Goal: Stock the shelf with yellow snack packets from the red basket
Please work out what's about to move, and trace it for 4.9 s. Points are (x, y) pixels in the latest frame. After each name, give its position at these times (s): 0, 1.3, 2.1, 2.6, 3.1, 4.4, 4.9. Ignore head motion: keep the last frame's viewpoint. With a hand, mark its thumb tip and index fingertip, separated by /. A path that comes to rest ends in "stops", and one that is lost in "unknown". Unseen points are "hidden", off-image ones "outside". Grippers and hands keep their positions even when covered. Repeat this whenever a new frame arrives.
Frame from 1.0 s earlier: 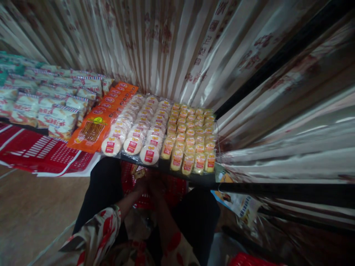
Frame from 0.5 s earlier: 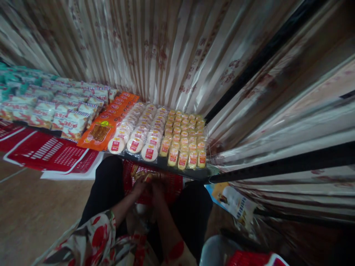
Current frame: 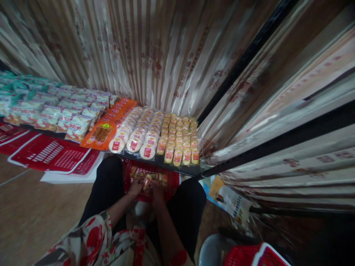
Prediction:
right hand: (150, 182)/(150, 182) (152, 183)/(154, 182) (148, 187)/(151, 183) stops

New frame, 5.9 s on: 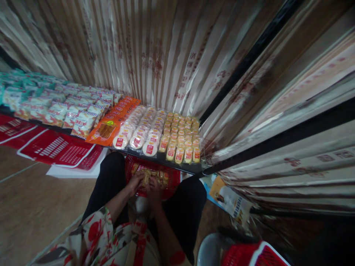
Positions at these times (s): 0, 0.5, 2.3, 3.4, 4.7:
yellow snack packet with red label: (146, 178) (147, 180) (150, 181) (161, 160) (162, 155)
left hand: (147, 176)/(147, 174) (149, 178)/(145, 176) (148, 176)/(148, 178) (154, 164)/(158, 160) (157, 158)/(162, 151)
right hand: (147, 183)/(148, 178) (144, 184)/(147, 179) (152, 185)/(152, 178) (162, 167)/(164, 160) (163, 163)/(163, 154)

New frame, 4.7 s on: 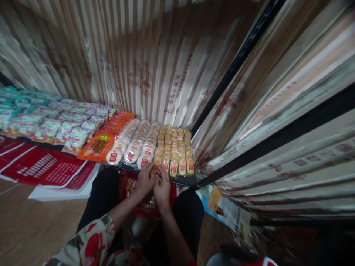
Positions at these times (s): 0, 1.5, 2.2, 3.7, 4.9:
left hand: (151, 172)/(156, 164) (155, 170)/(157, 161) (166, 167)/(166, 156) (169, 165)/(170, 154) (170, 168)/(172, 156)
right hand: (158, 177)/(158, 167) (173, 173)/(173, 164) (173, 164)/(180, 156) (174, 160)/(182, 154) (174, 161)/(181, 154)

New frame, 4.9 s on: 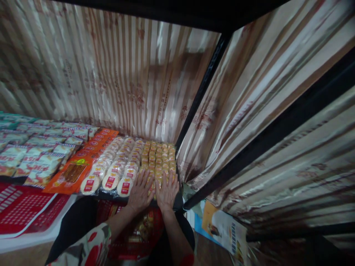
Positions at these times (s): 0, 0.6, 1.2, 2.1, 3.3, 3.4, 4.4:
left hand: (153, 190)/(155, 176) (144, 166)/(142, 157) (150, 162)/(148, 156) (153, 156)/(149, 151) (153, 153)/(150, 147) (153, 152)/(150, 147) (154, 153)/(153, 149)
right hand: (157, 181)/(164, 172) (168, 164)/(174, 158) (164, 160)/(168, 155) (158, 156)/(161, 151) (156, 153)/(159, 148) stops

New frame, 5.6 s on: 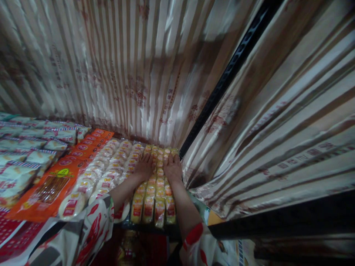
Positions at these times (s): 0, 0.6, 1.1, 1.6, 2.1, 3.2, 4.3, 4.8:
left hand: (155, 163)/(154, 156) (156, 163)/(155, 157) (156, 167)/(156, 159) (147, 200)/(150, 183) (140, 222)/(146, 205) (145, 219)/(149, 201) outside/(132, 259) (118, 265)/(129, 250)
right hand: (167, 159)/(171, 154) (166, 160)/(170, 154) (164, 159)/(169, 152) (157, 177)/(160, 167) (150, 204)/(155, 190) (152, 206)/(159, 191) (125, 262)/(121, 243) (128, 262)/(125, 243)

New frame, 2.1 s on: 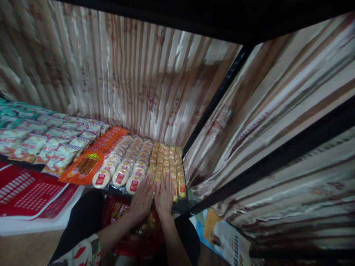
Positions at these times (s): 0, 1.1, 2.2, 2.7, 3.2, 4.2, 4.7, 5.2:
left hand: (151, 195)/(156, 183) (155, 193)/(158, 181) (137, 230)/(144, 222) (135, 222)/(142, 214) (155, 195)/(159, 182) (157, 188)/(162, 176) (159, 185)/(162, 172) (159, 177)/(160, 165)
right hand: (159, 184)/(162, 175) (160, 186)/(165, 176) (139, 221)/(136, 209) (142, 221)/(139, 209) (163, 189)/(171, 180) (162, 185)/(170, 175) (168, 180)/(175, 172) (166, 180)/(173, 172)

